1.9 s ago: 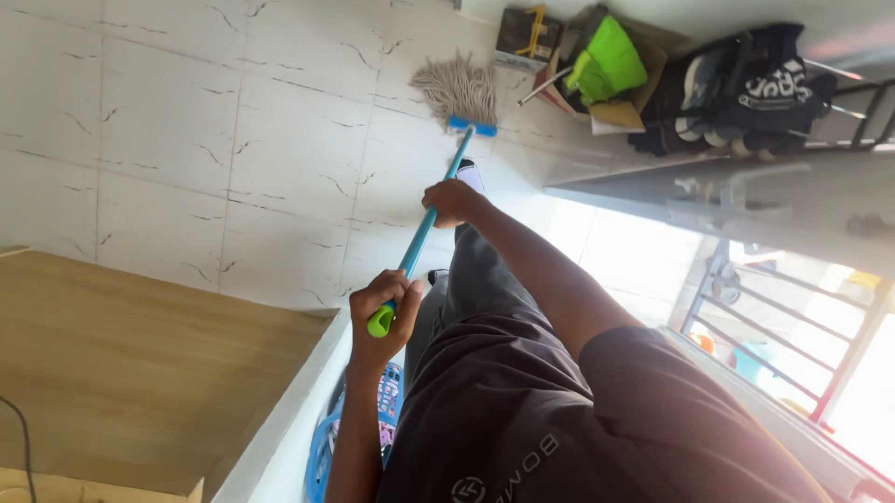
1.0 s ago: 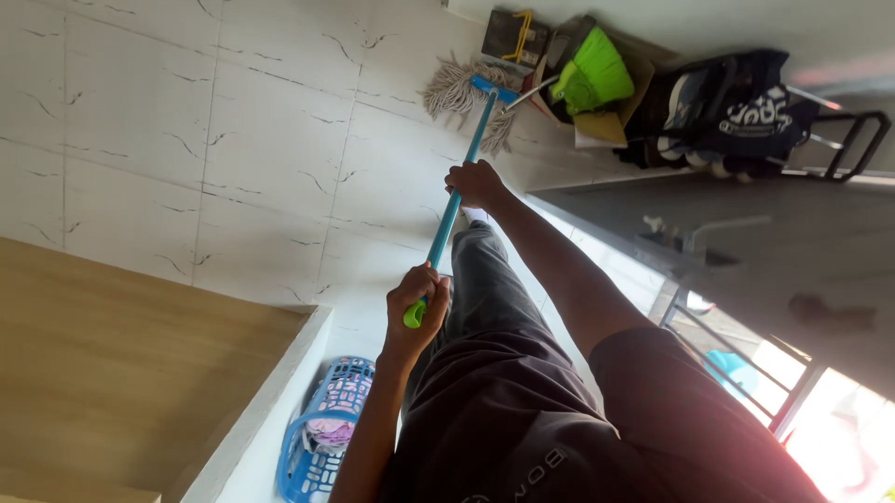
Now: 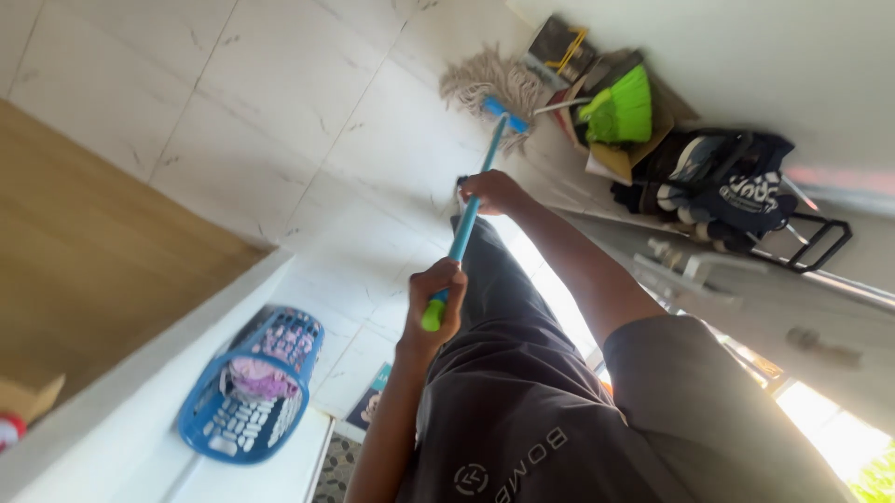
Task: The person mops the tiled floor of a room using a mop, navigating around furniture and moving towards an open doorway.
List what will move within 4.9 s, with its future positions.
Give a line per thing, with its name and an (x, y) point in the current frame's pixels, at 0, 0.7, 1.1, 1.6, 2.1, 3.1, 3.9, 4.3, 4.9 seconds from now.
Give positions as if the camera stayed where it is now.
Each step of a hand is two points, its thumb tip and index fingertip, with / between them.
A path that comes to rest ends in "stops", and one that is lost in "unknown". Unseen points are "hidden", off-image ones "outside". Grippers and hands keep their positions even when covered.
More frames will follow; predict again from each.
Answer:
string mop with blue handle: (491, 154) (431, 207) (485, 129) (495, 87) (407, 212) (301, 426) (382, 359) (396, 400) (353, 494)
left hand: (463, 270)/(459, 286) (403, 348)/(407, 355) (450, 246)/(452, 257) (448, 175)/(455, 180) (406, 347)/(385, 350) (358, 480)/(360, 477) (414, 256)/(413, 257) (408, 308)/(408, 308) (367, 396)/(368, 398)
right hand: (471, 207)/(471, 200) (408, 234)/(421, 239) (453, 179)/(465, 182) (459, 142)/(472, 147) (422, 239)/(434, 236) (347, 385)/(339, 375) (402, 442)/(399, 414) (428, 491)/(412, 490) outside

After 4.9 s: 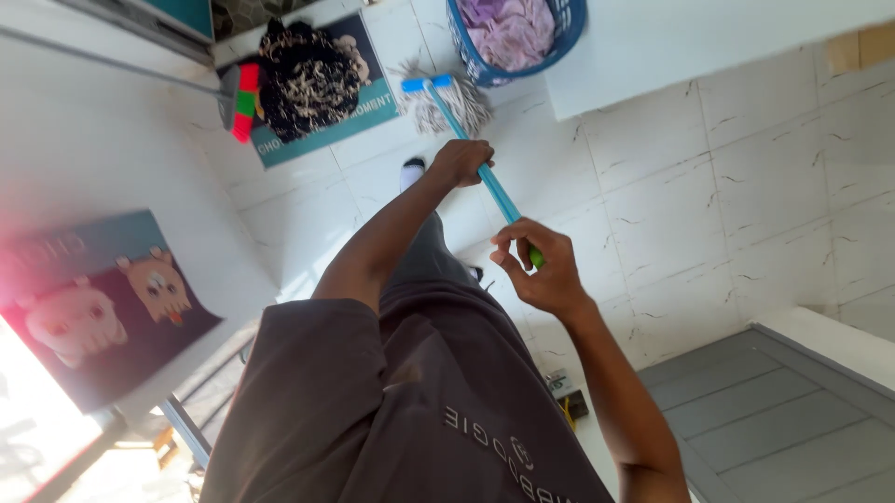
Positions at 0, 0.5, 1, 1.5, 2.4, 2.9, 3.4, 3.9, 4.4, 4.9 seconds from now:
string mop with blue handle: (456, 129) (413, 5) (448, 69) (534, 216) (467, 92) (441, 9) (542, 117) (644, 293) (632, 378) (669, 423)
left hand: (487, 168)/(482, 165) (451, 89)/(439, 84) (452, 143)/(461, 127) (527, 251)/(528, 246) (458, 145)/(462, 139) (425, 87)/(429, 77) (484, 152)/(488, 147) (592, 278)/(607, 273) (716, 359)/(704, 367) (686, 477)/(689, 447)
right hand: (493, 254)/(500, 244) (453, 139)/(453, 129) (494, 170)/(499, 184) (587, 309)/(585, 321) (494, 177)/(500, 193) (441, 103)/(449, 123) (523, 144)/(534, 180) (621, 284)/(612, 306) (607, 349)/(615, 353) (602, 361)/(598, 365)

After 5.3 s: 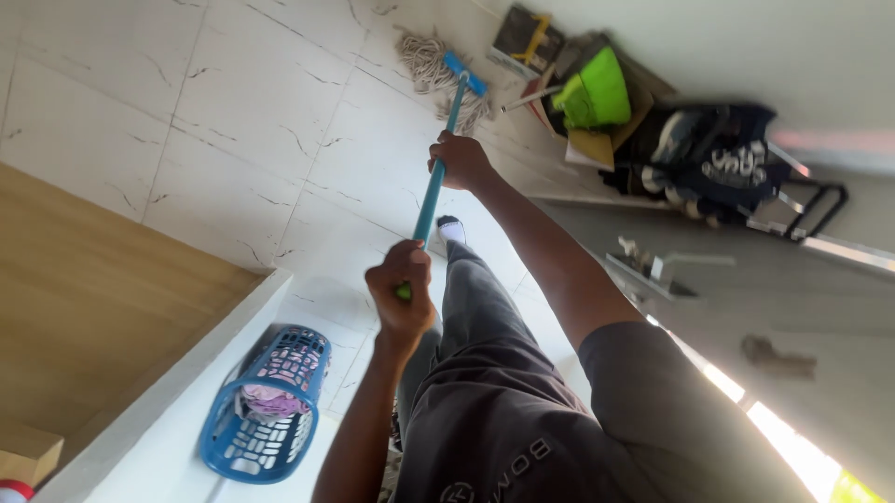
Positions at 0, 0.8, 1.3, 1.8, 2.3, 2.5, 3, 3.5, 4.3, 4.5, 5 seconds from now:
string mop with blue handle: (452, 122) (524, 189) (430, 188) (337, 337) (409, 354) (477, 354) (606, 342) (462, 355) (480, 248) (489, 243) (390, 386)
left hand: (418, 253)/(422, 287) (439, 283)/(436, 309) (381, 350)/(397, 379) outside outside outside/(482, 498) (601, 483)/(586, 467) outside (459, 430)/(466, 411) (466, 409)/(482, 384) outside
right hand: (433, 166)/(439, 164) (482, 207)/(492, 209) (412, 220)/(421, 219) (341, 335)/(346, 333) (394, 337)/(399, 335) (447, 332)/(452, 331) (562, 323)/(569, 323) (442, 340)/(444, 337) (470, 251)/(478, 240) (487, 257)/(485, 240) (424, 366)/(413, 365)

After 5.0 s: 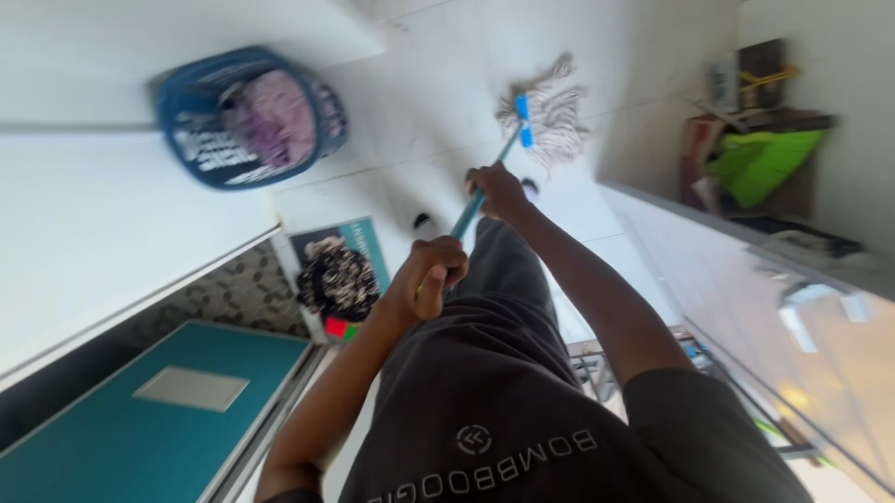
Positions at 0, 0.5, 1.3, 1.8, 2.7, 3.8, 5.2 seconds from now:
string mop with blue handle: (502, 156) (362, 188) (672, 346) (724, 405) (539, 260) (703, 412) (656, 392)
left hand: (440, 266)/(449, 271) (355, 326)/(348, 323) (666, 476)/(630, 441) outside/(695, 473) (553, 418)/(522, 399) (678, 469)/(651, 454) (640, 473)/(618, 452)
right hand: (478, 201)/(472, 190) (361, 220)/(364, 219) (586, 298)/(588, 298) (640, 346)/(639, 351) (470, 223)/(475, 226) (624, 354)/(621, 358) (587, 329)/(583, 333)

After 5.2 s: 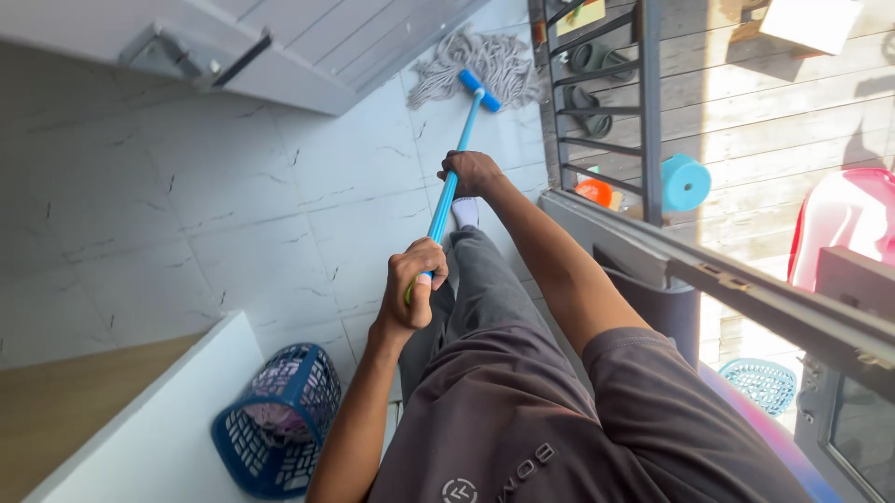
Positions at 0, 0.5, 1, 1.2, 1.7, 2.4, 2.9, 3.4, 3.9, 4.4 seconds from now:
string mop with blue handle: (464, 137) (440, 187) (423, 257) (450, 250) (498, 244) (401, 186) (324, 381) (320, 449) (341, 340) (419, 214)
left hand: (431, 276)/(428, 281) (404, 328)/(404, 329) (388, 416)/(383, 411) (444, 413)/(429, 398) (480, 366)/(467, 362) (423, 308)/(428, 317) (350, 487)/(363, 489) outside (398, 427)/(398, 425) (438, 330)/(438, 329)
right hand: (440, 178)/(452, 177) (410, 225)/(418, 224) (397, 270)/(402, 265) (427, 251)/(436, 250) (464, 253)/(471, 256) (418, 209)/(427, 204) (365, 356)/(370, 348) (372, 427)/(372, 406) (378, 325)/(381, 308) (444, 225)/(435, 209)

